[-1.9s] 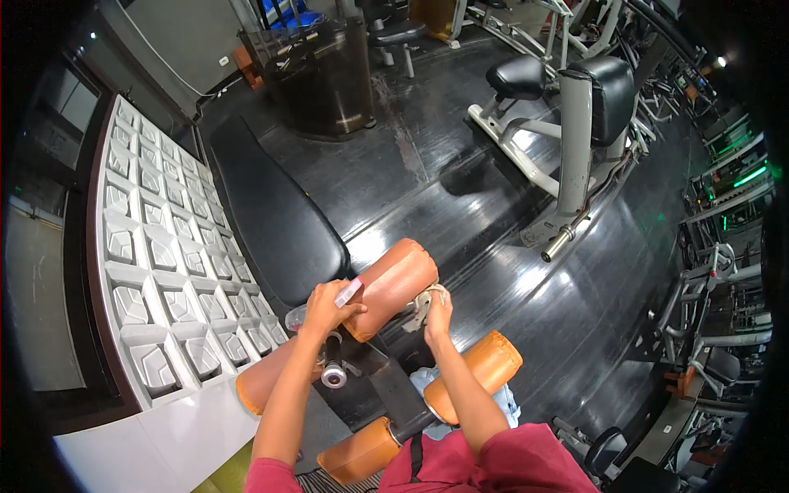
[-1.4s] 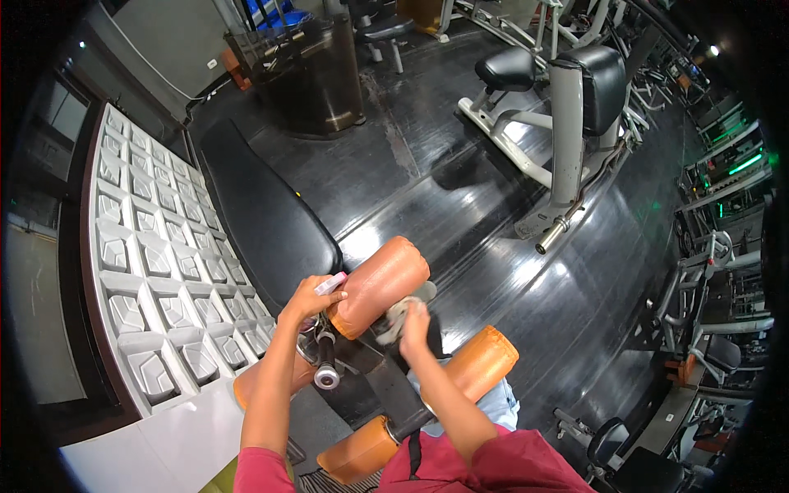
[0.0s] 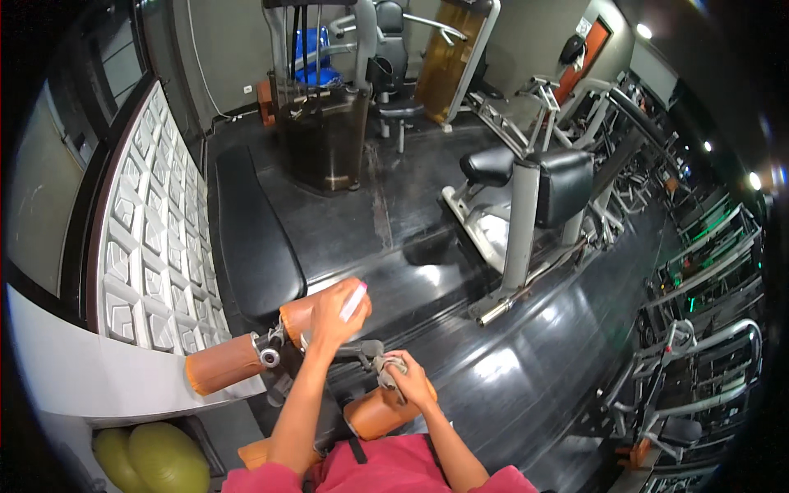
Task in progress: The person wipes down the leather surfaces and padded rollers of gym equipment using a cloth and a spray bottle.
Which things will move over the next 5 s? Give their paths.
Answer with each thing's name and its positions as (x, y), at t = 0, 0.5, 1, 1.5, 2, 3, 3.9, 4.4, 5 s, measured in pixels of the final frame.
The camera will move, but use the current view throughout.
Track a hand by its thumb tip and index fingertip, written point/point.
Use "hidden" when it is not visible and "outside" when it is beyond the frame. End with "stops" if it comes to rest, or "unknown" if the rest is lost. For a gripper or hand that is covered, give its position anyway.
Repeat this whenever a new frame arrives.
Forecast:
clear spray bottle with pink and white trigger: (345, 313) (361, 342) (365, 341) (359, 348) (340, 340) (336, 347) stops
gray-beige cleaning cloth: (391, 373) (413, 340) (441, 318) (425, 326) (374, 298) (361, 298) (365, 334) (367, 337) (362, 307)
left hand: (364, 304)/(358, 291) (369, 323)/(364, 329) (361, 308)/(354, 320) (354, 311)/(350, 321) (324, 295)/(330, 305) (323, 301)/(329, 313) stops
right hand: (386, 364)/(386, 355) (413, 331)/(409, 327) (438, 305)/(432, 308) (422, 317)/(418, 316) (367, 291)/(363, 282) (355, 294)/(353, 289) (359, 322)/(361, 325) (362, 327)/(363, 327) (360, 312)/(357, 301)

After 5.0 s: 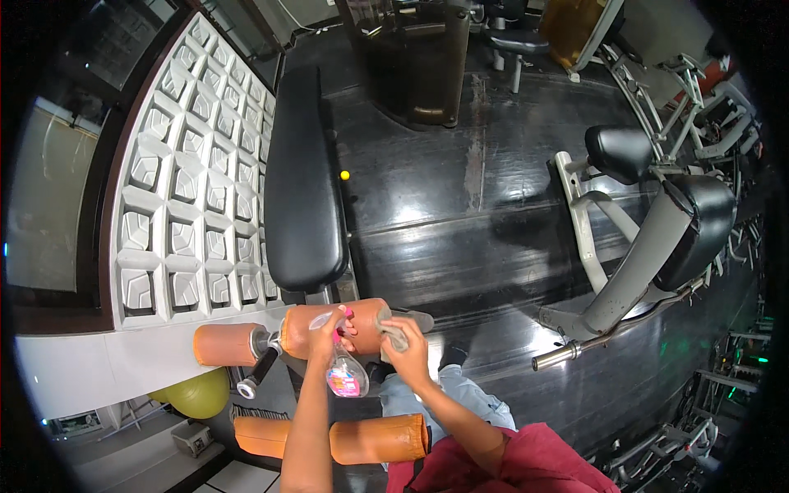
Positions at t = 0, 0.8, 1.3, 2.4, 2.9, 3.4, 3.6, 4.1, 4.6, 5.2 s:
clear spray bottle with pink and white trigger: (345, 366) (348, 365) (348, 364) (354, 358) (336, 393) (306, 439) (308, 452) (318, 438) (316, 415) (294, 411)
gray-beige cleaning cloth: (391, 333) (398, 316) (404, 319) (405, 353) (405, 413) (409, 438) (407, 460) (397, 482) (401, 474) (404, 469)
left hand: (342, 307)/(351, 316) (343, 305)/(352, 315) (343, 306)/(351, 316) (353, 299)/(360, 308) (359, 366)/(360, 374) (338, 429)/(338, 427) (338, 443)/(333, 440) (357, 446)/(353, 425) (372, 431)/(366, 415) (349, 433)/(340, 421)
right hand: (386, 338)/(387, 322) (396, 313)/(395, 302) (396, 315)/(396, 308) (403, 350)/(406, 341) (425, 406)/(404, 389) (403, 438)/(408, 425) (403, 460)/(408, 448) (397, 484)/(405, 470) (402, 476)/(412, 461) (398, 470)/(416, 458)

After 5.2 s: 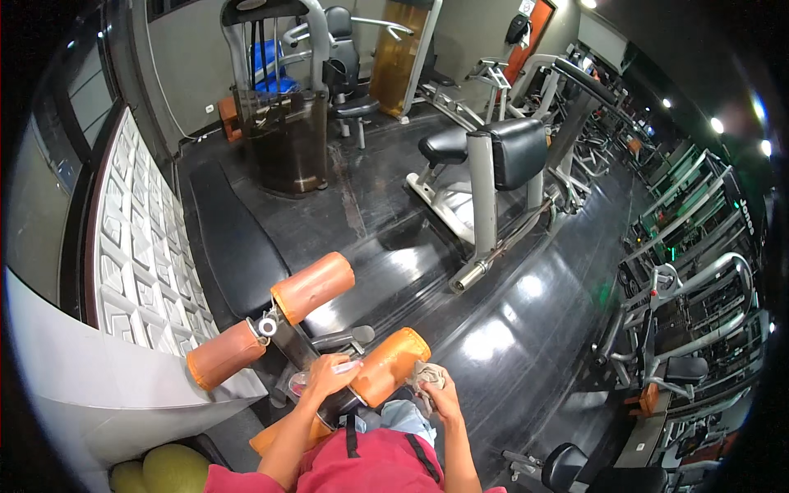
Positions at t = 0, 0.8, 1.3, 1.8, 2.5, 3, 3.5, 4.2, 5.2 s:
clear spray bottle with pink and white trigger: (307, 382) (314, 390) (315, 387) (322, 387) (317, 384) (315, 382) (316, 380) (313, 379) (314, 386)
gray-beige cleaning cloth: (425, 382) (371, 377) (361, 383) (416, 347) (409, 358) (370, 387) (395, 369) (412, 350) (367, 379)
left hand: (362, 368)/(349, 371) (346, 382)/(337, 376) (350, 379)/(339, 373) (367, 390)/(353, 378) (359, 390)/(348, 376) (356, 386)/(344, 375) (355, 381)/(344, 374) (353, 379)/(346, 372) (358, 393)/(346, 381)
right hand: (421, 384)/(426, 367) (370, 381)/(365, 370) (363, 388)/(359, 376) (412, 353)/(413, 342) (405, 368)/(404, 357) (369, 393)/(367, 381) (386, 379)/(385, 366) (402, 357)/(403, 346) (365, 383)/(367, 371)

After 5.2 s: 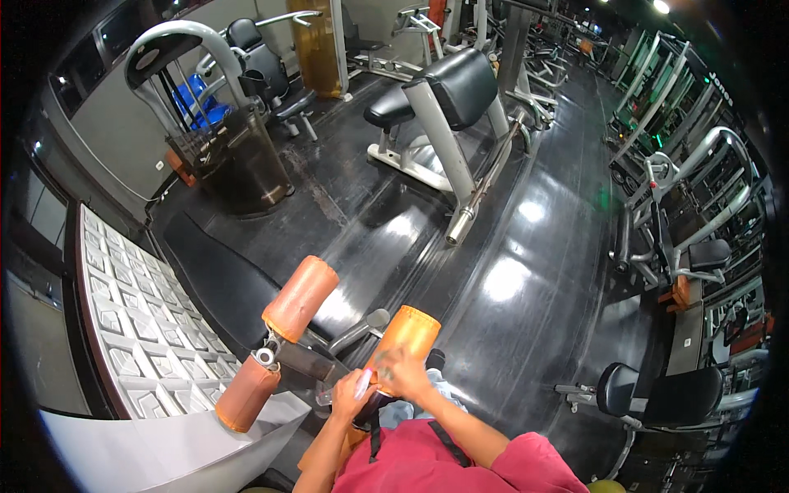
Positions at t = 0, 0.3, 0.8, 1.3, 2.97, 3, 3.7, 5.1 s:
gray-beige cleaning cloth: (386, 369) (401, 352) (377, 391) (420, 325) (397, 361) (392, 372) (401, 358) (410, 334)
right hand: (386, 373)/(383, 361) (397, 360)/(393, 348) (378, 397)/(369, 383) (415, 337)/(413, 324) (398, 362)/(395, 349) (391, 374)/(387, 361) (395, 370)/(392, 357) (410, 343)/(406, 325)

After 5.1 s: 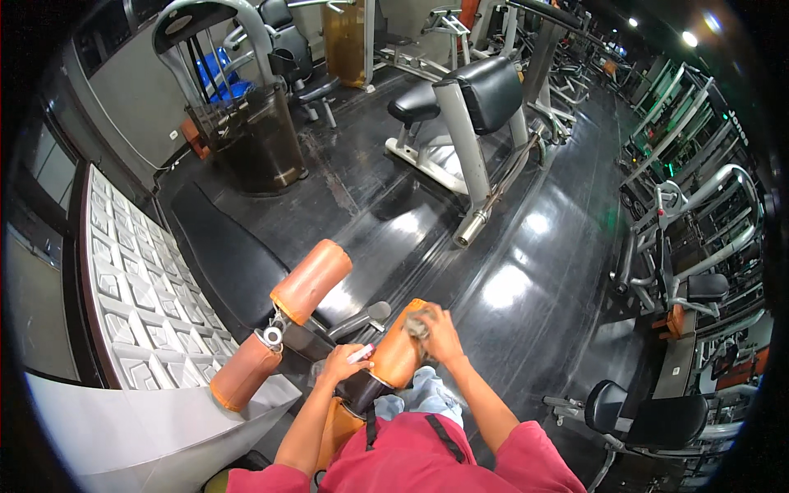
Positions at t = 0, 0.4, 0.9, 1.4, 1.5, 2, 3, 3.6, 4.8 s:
clear spray bottle with pink and white trigger: (333, 367) (343, 385) (341, 380) (340, 369) (337, 369) (336, 372) (333, 372) (340, 381) (335, 366)
gray-beige cleaning cloth: (418, 328) (422, 321) (397, 357) (400, 334) (398, 334) (392, 358) (415, 320) (409, 345) (387, 364)
left hand: (375, 366)/(367, 358) (392, 379)/(374, 362) (387, 374)/(375, 357) (384, 369)/(371, 359) (383, 369)/(371, 360) (380, 366)/(376, 355) (375, 362)/(371, 356) (391, 379)/(377, 363) (377, 367)/(369, 355)
right hand: (417, 337)/(415, 318) (412, 326)/(424, 314) (398, 369)/(393, 352) (392, 349)/(398, 336) (395, 345)/(395, 334) (404, 366)/(400, 355) (420, 336)/(416, 327) (414, 358)/(410, 350) (385, 375)/(381, 367)

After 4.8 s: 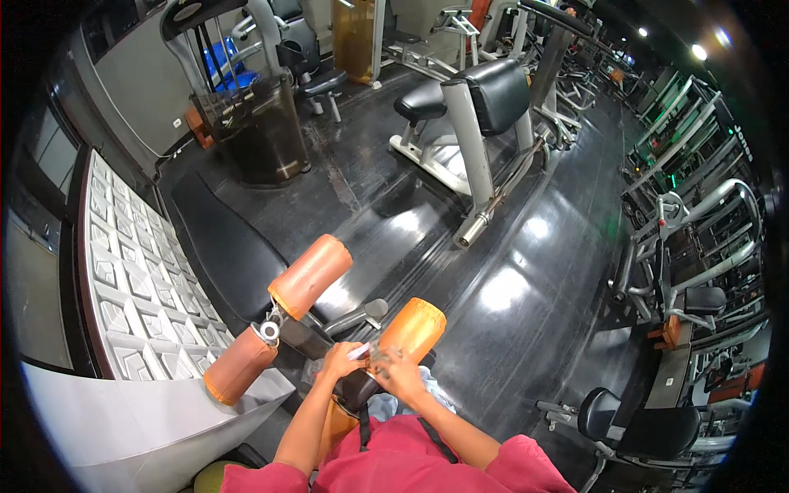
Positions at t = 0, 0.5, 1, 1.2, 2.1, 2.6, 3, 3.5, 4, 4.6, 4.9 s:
clear spray bottle with pink and white trigger: (329, 364) (334, 366) (329, 362) (336, 362) (326, 381) (329, 379) (329, 373) (329, 364) (324, 354) (330, 371) (333, 375)
gray-beige cleaning cloth: (381, 364) (420, 315) (422, 356) (448, 359) (417, 324) (386, 365) (419, 320) (397, 347) (373, 361) (388, 352) (396, 349)
left hand: (371, 366)/(363, 354) (372, 364)/(363, 355) (379, 355)/(366, 354) (390, 349)/(375, 351) (375, 373)/(364, 363) (376, 372)/(366, 360) (377, 369)/(370, 358) (371, 365)/(366, 356) (361, 358)/(360, 353) (373, 365)/(366, 360) (373, 372)/(366, 361)
right hand: (379, 375)/(376, 366) (422, 328)/(420, 318) (427, 362)/(429, 348) (450, 362)/(458, 345) (414, 332)/(417, 315) (384, 375)/(382, 363) (419, 330)/(418, 321) (395, 360)/(393, 348) (375, 372)/(372, 360) (387, 361)/(385, 352) (397, 360)/(393, 351)

